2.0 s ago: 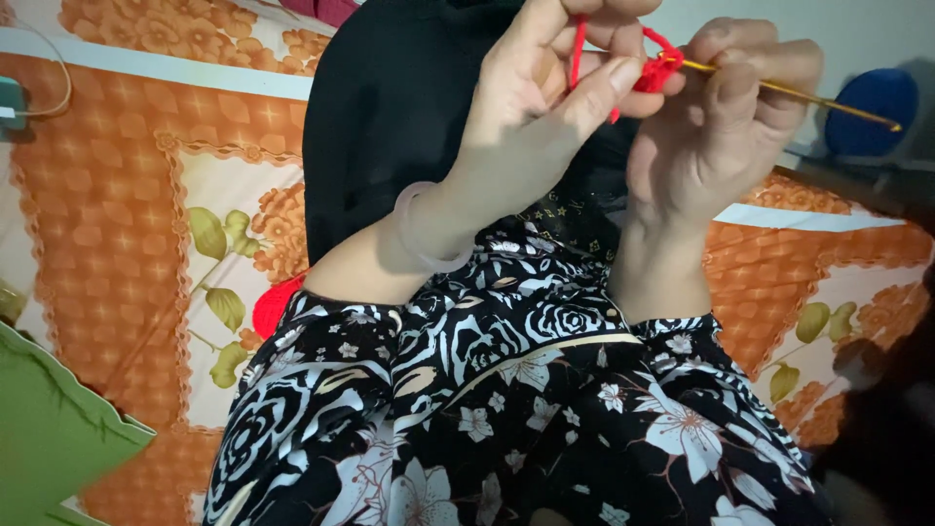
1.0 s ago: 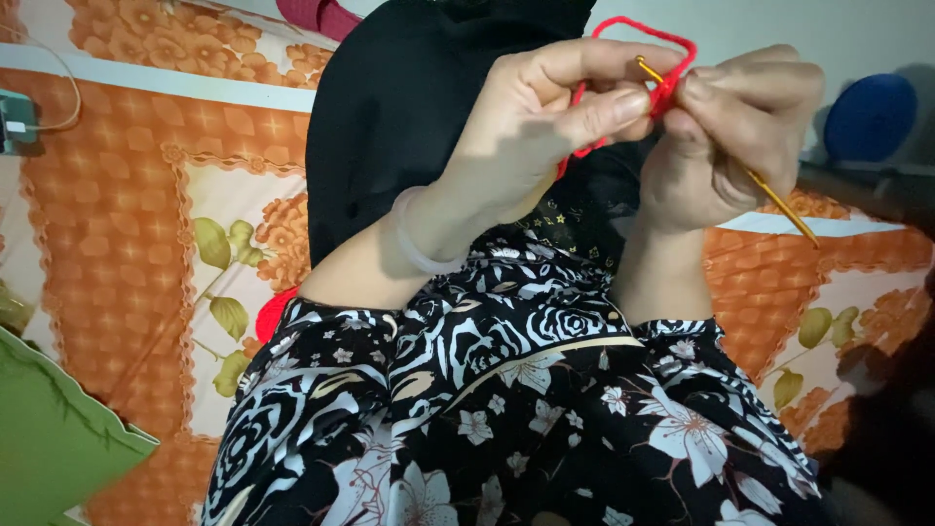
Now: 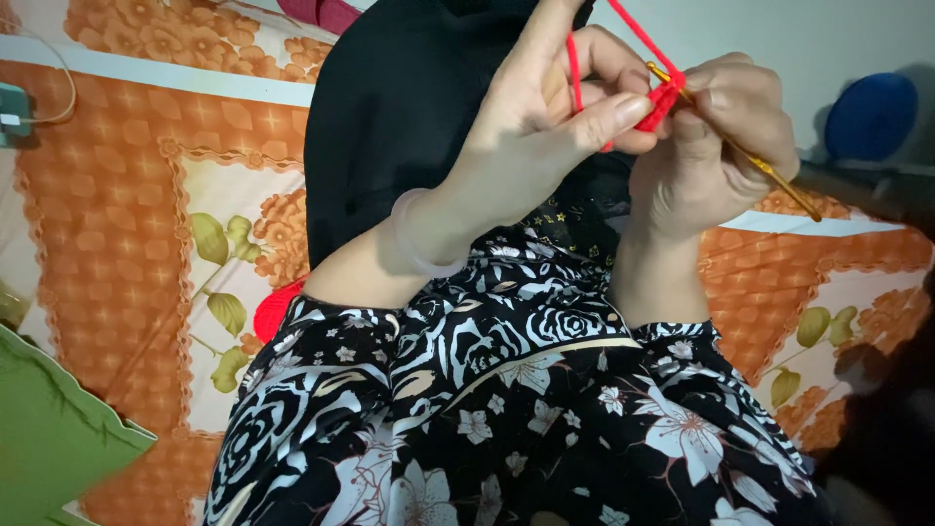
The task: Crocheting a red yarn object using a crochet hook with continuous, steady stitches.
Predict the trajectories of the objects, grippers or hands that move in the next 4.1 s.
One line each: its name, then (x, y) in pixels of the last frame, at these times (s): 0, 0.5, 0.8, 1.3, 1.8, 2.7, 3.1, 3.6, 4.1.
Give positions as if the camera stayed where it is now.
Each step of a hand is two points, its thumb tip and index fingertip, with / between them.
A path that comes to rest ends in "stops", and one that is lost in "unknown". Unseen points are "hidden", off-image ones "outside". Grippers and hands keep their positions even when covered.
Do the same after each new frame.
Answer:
gold crochet hook: (738, 145) (726, 163) (725, 164) (733, 145) (721, 128) (722, 129) (728, 101) (735, 109) (771, 146)
red crochet piece: (657, 107) (653, 100) (654, 99) (654, 96) (658, 80) (634, 75) (633, 76) (637, 92) (644, 100)
left hand: (636, 110)/outside (635, 106)/outside (634, 106)/outside (634, 101)/outside (632, 85)/outside (611, 85)/outside (613, 90)/outside (616, 92)/outside (612, 117)/(606, 50)
right hand: (686, 107)/(707, 104) (679, 112)/(690, 102) (680, 110)/(688, 100) (682, 103)/(699, 96) (682, 94)/(704, 73) (692, 110)/(675, 72) (695, 86)/(714, 82) (706, 91)/(712, 89) (718, 129)/(738, 116)

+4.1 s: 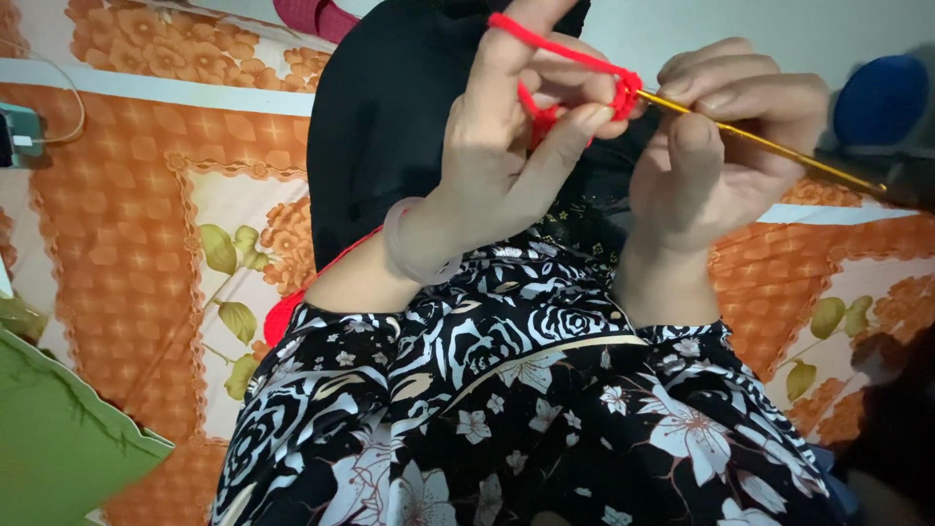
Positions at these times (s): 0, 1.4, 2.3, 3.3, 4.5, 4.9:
gold crochet hook: (752, 137) (688, 152) (680, 183) (701, 174) (704, 180) (702, 233)
red crochet piece: (622, 96) (629, 95) (598, 126) (608, 190) (584, 201) (592, 201)
left hand: (591, 115)/(582, 49) (603, 115)/outside (579, 135)/(499, 32) (591, 192)/(526, 46) (576, 177)/(541, 61) (587, 188)/(557, 85)
right hand: (697, 122)/(719, 109) (658, 123)/(675, 123) (633, 148)/(656, 146) (685, 178)/(677, 166) (678, 179)/(675, 168) (636, 216)/(659, 213)

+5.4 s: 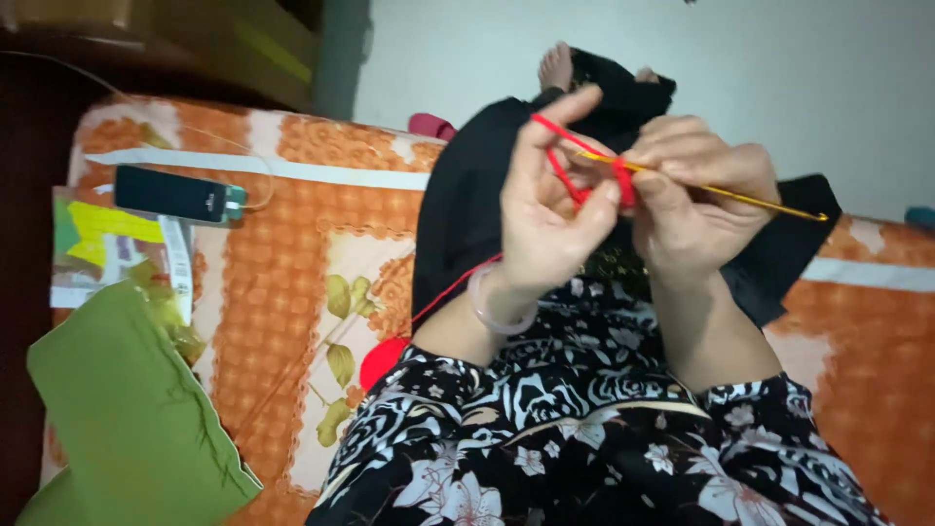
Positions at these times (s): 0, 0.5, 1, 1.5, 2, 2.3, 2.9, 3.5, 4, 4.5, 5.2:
gold crochet hook: (703, 186) (714, 173) (708, 149) (726, 144) (660, 126) (655, 124) (669, 129) (662, 123) (671, 115) (670, 113) (701, 129)
red crochet piece: (624, 186) (636, 173) (602, 148) (595, 170) (590, 175) (584, 174) (577, 169) (578, 167) (576, 168) (578, 160) (575, 153)
left hand: (620, 182)/(589, 94) (622, 175)/(576, 77) (592, 156)/(533, 65) (586, 175)/(556, 73) (583, 176)/(553, 69) (578, 174)/(552, 78) (575, 161)/(535, 77) (578, 164)/(514, 80) (527, 160)/(510, 76) (575, 150)/(499, 69) (581, 160)/(520, 76)
right hand: (639, 176)/(674, 177) (664, 168)/(699, 166) (659, 138)/(689, 135) (659, 147)/(686, 130) (644, 127)/(639, 135) (638, 126)/(637, 135) (641, 129)/(651, 130) (637, 128)/(639, 127) (651, 121)/(648, 118) (648, 114)/(648, 114) (669, 128)/(674, 123)

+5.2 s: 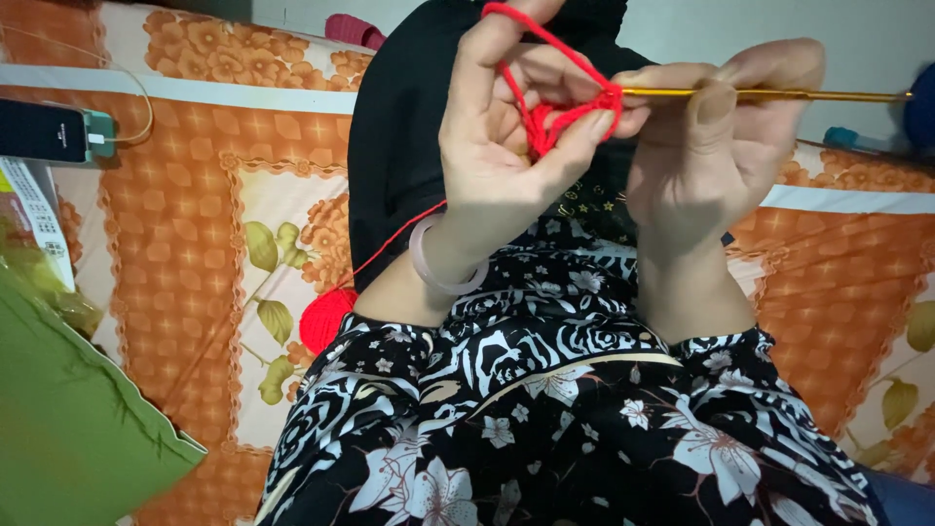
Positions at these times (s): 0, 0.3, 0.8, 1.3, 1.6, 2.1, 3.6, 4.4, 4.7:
gold crochet hook: (757, 94) (754, 92) (762, 90) (776, 87) (778, 89) (765, 74) (768, 115) (764, 147) (726, 139)
red crochet piece: (599, 113) (595, 115) (602, 125) (599, 135) (602, 136) (609, 136) (611, 132) stops
left hand: (604, 122)/(541, 8) (601, 119)/(540, 12) (598, 116)/(564, 32) (597, 121)/(580, 65) (602, 126)/(604, 54) (610, 127)/(630, 90) (609, 126)/(613, 86) stops
right hand: (722, 89)/(720, 83) (717, 85)/(722, 81) (711, 96)/(722, 78) (739, 89)/(742, 82) (742, 88)/(748, 80) (739, 81)/(739, 79) (732, 114)/(737, 95) (709, 147)/(735, 126) (668, 127)/(703, 111)

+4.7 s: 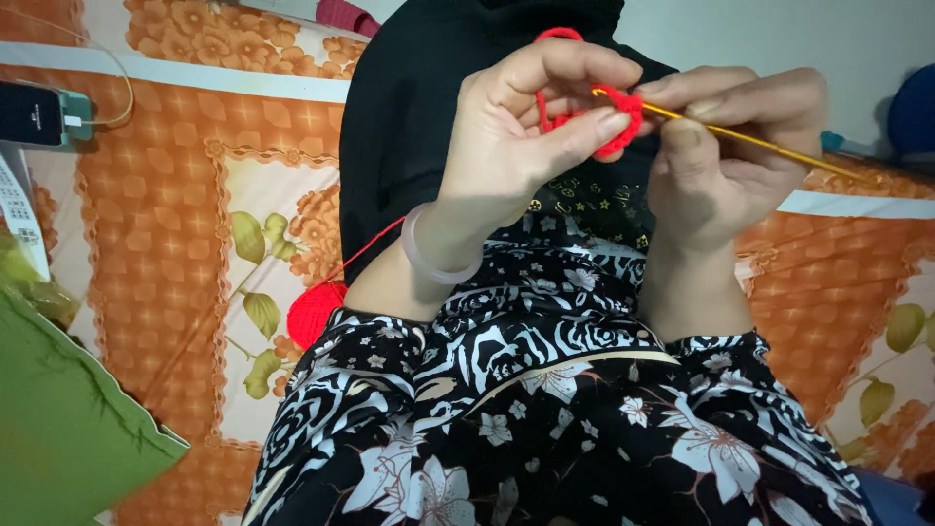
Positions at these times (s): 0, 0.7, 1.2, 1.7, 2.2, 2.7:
gold crochet hook: (736, 136) (754, 114) (781, 94) (777, 94) (788, 85) (764, 100)
red crochet piece: (624, 124) (623, 126) (631, 145) (642, 136) (657, 122) (643, 114)
left hand: (627, 122)/(628, 76) (629, 117)/(596, 26) (588, 80)/(600, 77) (557, 81)/(577, 73) (630, 127)/(633, 72) (621, 98)/(626, 82)
right hand: (679, 122)/(713, 107) (675, 114)/(702, 93) (702, 85)/(727, 89) (702, 104)/(723, 84) (747, 80)/(756, 81) (723, 87)/(729, 85)

